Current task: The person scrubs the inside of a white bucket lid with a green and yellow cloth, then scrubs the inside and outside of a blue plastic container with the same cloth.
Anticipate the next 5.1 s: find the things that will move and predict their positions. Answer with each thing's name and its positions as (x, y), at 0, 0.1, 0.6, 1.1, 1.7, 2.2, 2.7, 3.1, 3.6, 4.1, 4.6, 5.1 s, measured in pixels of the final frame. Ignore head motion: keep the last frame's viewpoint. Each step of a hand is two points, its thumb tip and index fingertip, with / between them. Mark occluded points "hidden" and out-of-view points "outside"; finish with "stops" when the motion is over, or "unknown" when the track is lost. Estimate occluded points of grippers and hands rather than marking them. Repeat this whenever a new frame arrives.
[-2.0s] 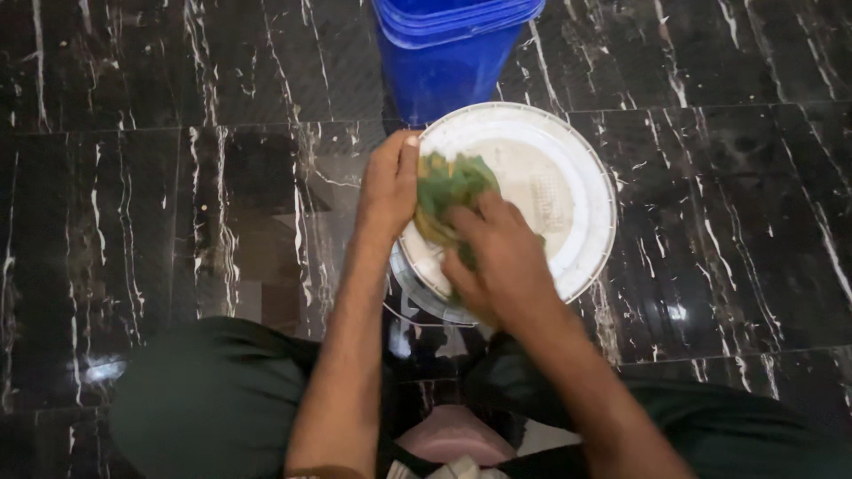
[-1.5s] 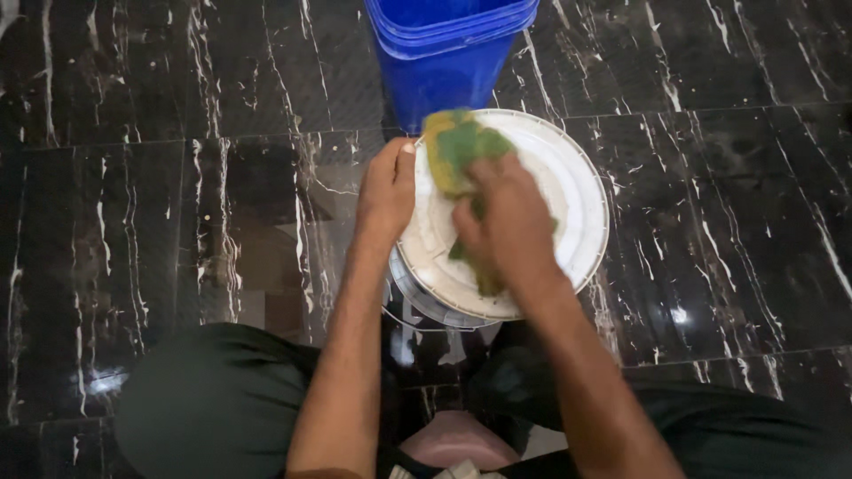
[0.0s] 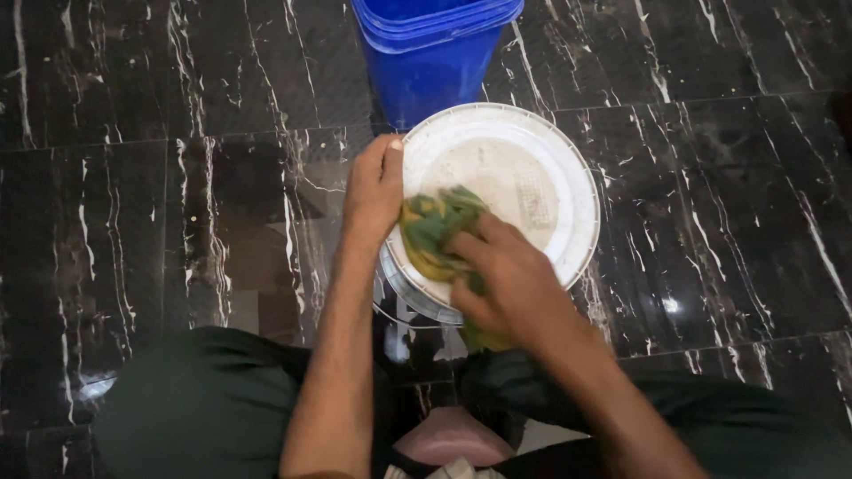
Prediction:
green and yellow cloth: (446, 242) (473, 248) (444, 229) (472, 178) (483, 175) (501, 194) (492, 249) (448, 195) (510, 165) (503, 233) (455, 225) (476, 175)
right hand: (461, 282)/(451, 248) (487, 272)/(486, 242) (450, 272)/(447, 236) (463, 210)/(470, 180) (471, 207)/(481, 179) (511, 205)/(518, 173) (496, 271)/(496, 230) (451, 235)/(448, 189) (510, 170)/(519, 137) (514, 250)/(513, 212) (468, 267)/(466, 232) (472, 203)/(480, 169)

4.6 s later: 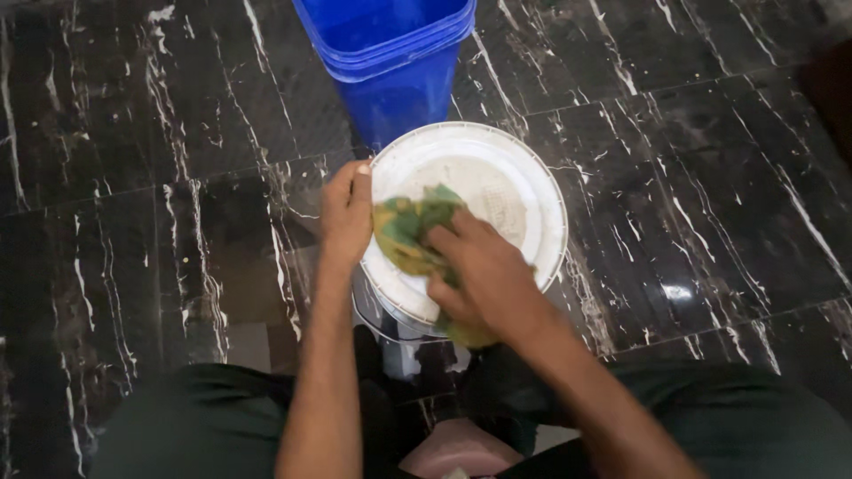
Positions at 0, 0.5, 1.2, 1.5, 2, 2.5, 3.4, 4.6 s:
green and yellow cloth: (421, 239) (437, 190) (429, 197) (470, 250) (418, 252) (451, 181) (418, 257) (443, 206)
right hand: (438, 278)/(432, 244) (435, 216)/(439, 183) (434, 230)/(435, 199) (482, 270)/(481, 238) (435, 286)/(430, 254) (447, 196)/(455, 162) (433, 294)/(428, 260) (441, 233)/(448, 198)

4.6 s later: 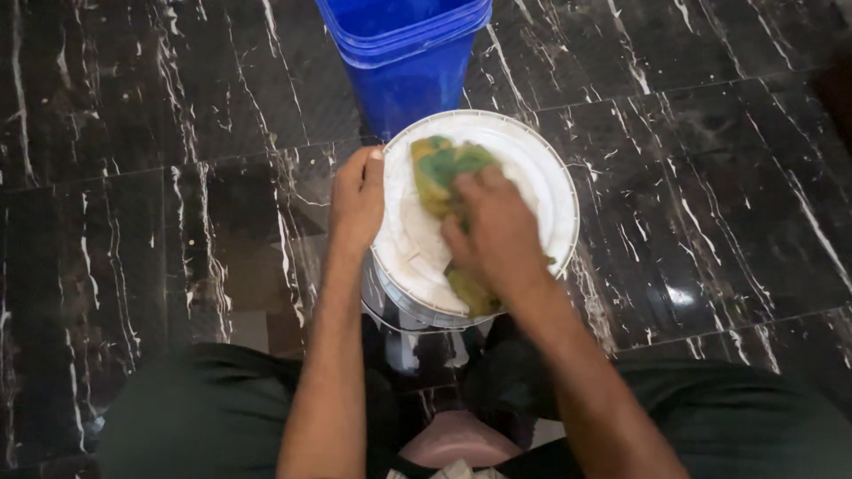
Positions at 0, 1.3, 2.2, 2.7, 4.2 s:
green and yellow cloth: (453, 193) (476, 177) (424, 206) (486, 198) (478, 174)
right hand: (450, 220)/(458, 185) (472, 185)/(483, 156) (435, 236)/(436, 204) (486, 205)/(493, 178) (474, 197)/(484, 165)

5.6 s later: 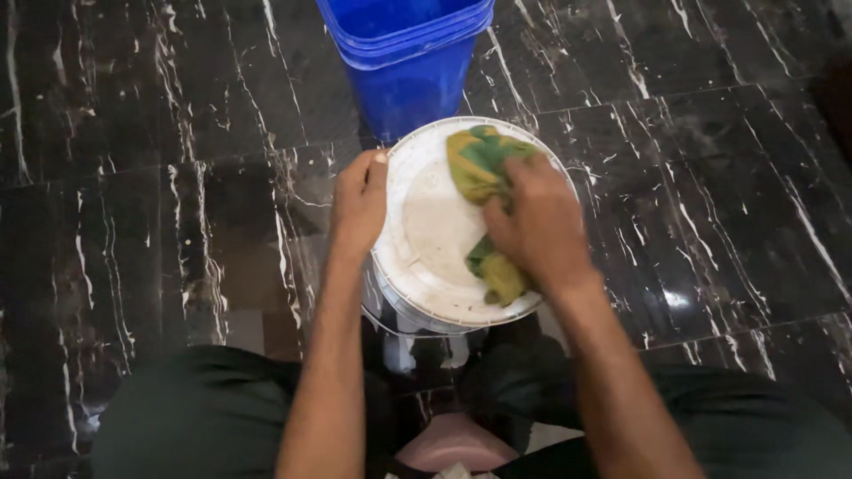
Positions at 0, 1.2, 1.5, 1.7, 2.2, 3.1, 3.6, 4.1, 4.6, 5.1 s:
green and yellow cloth: (493, 186) (506, 244) (463, 194) (445, 261) (474, 187) (440, 251) (501, 182) (492, 237) (450, 255) (469, 187)
right hand: (496, 197)/(503, 171) (507, 255)/(518, 216) (466, 219)/(474, 193) (470, 292)/(469, 259) (475, 211)/(484, 185) (457, 287)/(461, 257) (494, 203)/(508, 173) (499, 253)/(501, 222) (471, 294)/(467, 260) (467, 218)/(471, 179)

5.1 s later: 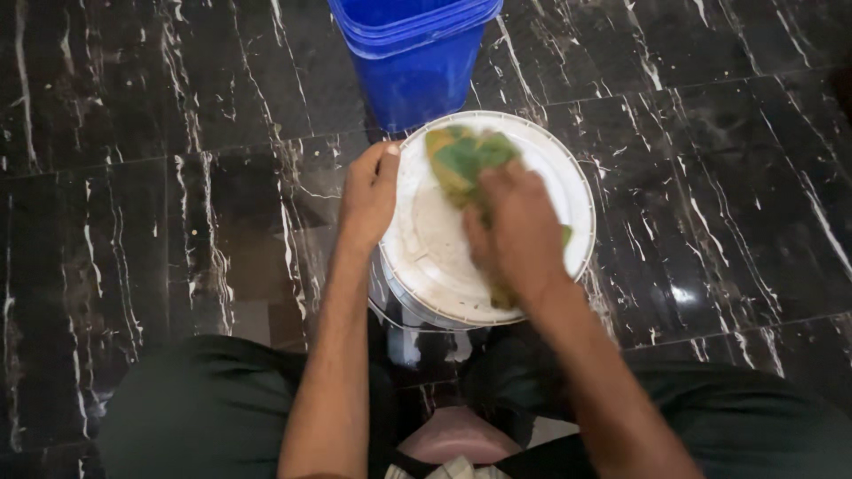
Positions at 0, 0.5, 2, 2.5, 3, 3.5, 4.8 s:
green and yellow cloth: (474, 180) (509, 199) (507, 190) (487, 261) (440, 228) (495, 176) (525, 212)
right hand: (471, 211)/(476, 172) (521, 212)/(532, 185) (518, 204)/(529, 174) (496, 286)/(503, 244) (446, 265)/(448, 238) (493, 198)/(502, 166) (534, 224)/(546, 188)

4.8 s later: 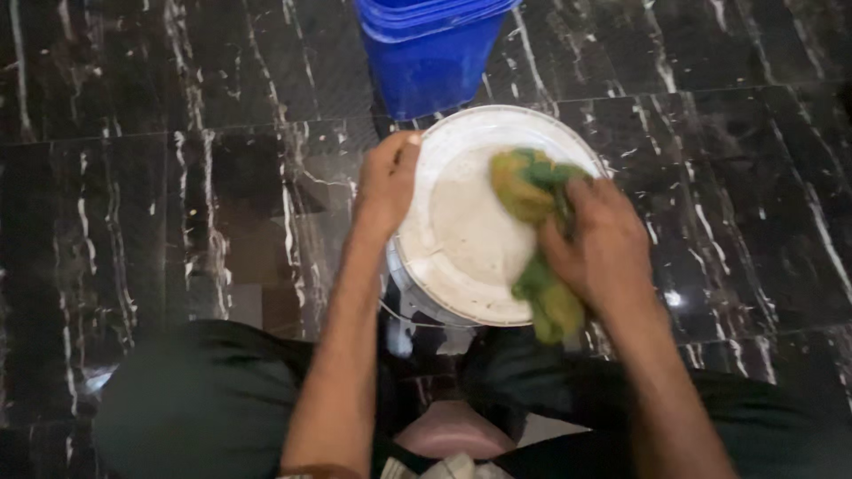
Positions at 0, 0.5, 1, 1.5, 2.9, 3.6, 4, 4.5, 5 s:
green and yellow cloth: (541, 210) (466, 250) (452, 181) (550, 170) (556, 185) (550, 206) (454, 208) (547, 177) (517, 272)
right hand: (549, 222)/(564, 187) (479, 291)/(476, 258) (446, 227)/(444, 198) (554, 187)/(561, 152) (566, 203)/(573, 168) (566, 220)/(567, 189) (461, 257)/(449, 225) (555, 191)/(565, 159) (537, 298)/(534, 268)

